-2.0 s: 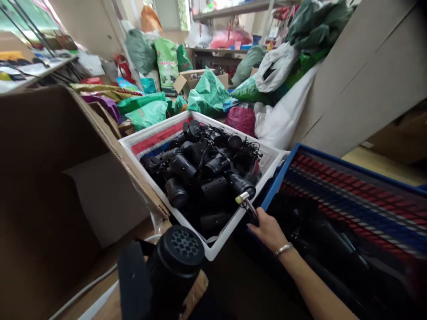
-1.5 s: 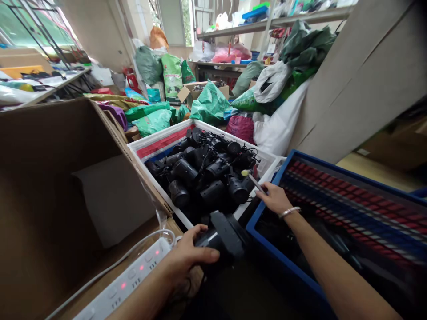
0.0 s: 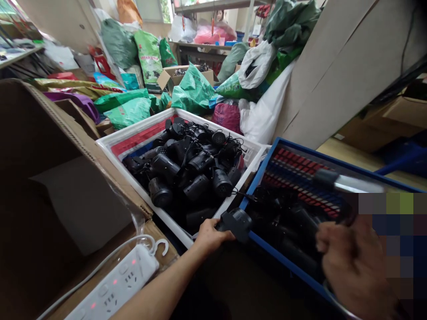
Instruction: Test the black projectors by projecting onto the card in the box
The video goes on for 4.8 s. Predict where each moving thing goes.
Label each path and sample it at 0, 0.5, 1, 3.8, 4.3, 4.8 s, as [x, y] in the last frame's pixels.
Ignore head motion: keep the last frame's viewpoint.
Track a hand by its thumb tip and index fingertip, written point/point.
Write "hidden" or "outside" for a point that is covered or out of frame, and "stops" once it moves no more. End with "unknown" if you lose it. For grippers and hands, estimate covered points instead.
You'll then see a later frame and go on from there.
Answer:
small mallet with yellow tip: [348, 200] [294, 220] [284, 226] [190, 218] [196, 250] [196, 250]
black projector with bracket: [235, 225] [230, 227] [217, 232] hidden hidden hidden
black projector with bracket: [222, 182] [222, 182] [222, 182] [222, 182] [216, 179] [255, 176]
left hand: [234, 236]/[231, 232] [222, 225]/[228, 231] [198, 221]/[231, 243] unknown
right hand: [309, 227]/[315, 204] [298, 236]/[298, 219] [276, 245]/[273, 235] [202, 222]/[197, 225] [213, 187]/[224, 172] [280, 179]/[261, 184]

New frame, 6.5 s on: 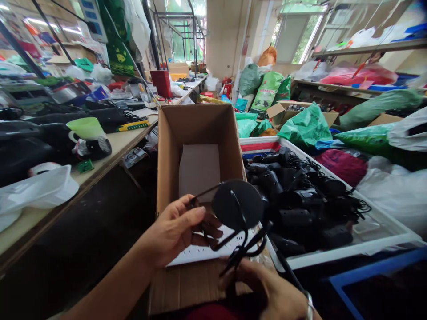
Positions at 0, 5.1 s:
black projector with bracket: [239, 218] [225, 224]
left hand: [210, 212]/[206, 211] [214, 250]/[223, 242]

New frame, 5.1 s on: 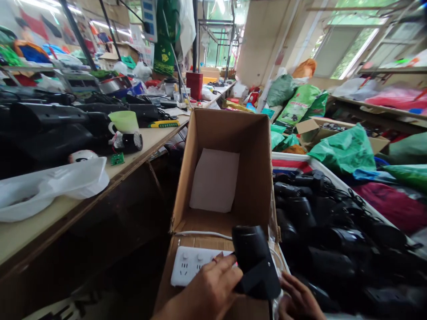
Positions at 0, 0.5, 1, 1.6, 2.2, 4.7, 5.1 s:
black projector with bracket: [255, 260] [275, 277] outside outside outside outside outside
left hand: [239, 291]/[249, 283] outside/[250, 244] unknown

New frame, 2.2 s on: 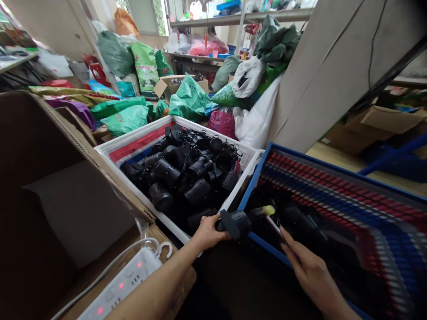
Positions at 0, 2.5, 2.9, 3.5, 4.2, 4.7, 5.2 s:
black projector with bracket: [235, 224] outside outside outside [315, 184] hidden hidden
left hand: [231, 235]/[231, 222] outside outside outside outside/[114, 289] unknown

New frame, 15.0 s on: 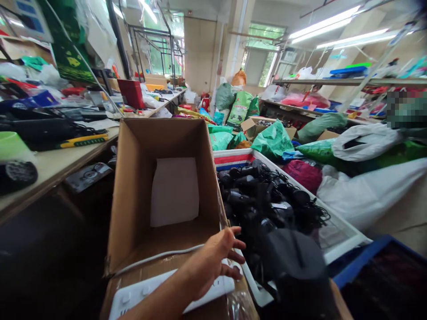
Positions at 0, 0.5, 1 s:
black projector with bracket: hidden [251, 295] outside
left hand: [233, 234]/[244, 234] [221, 284]/[227, 265] outside

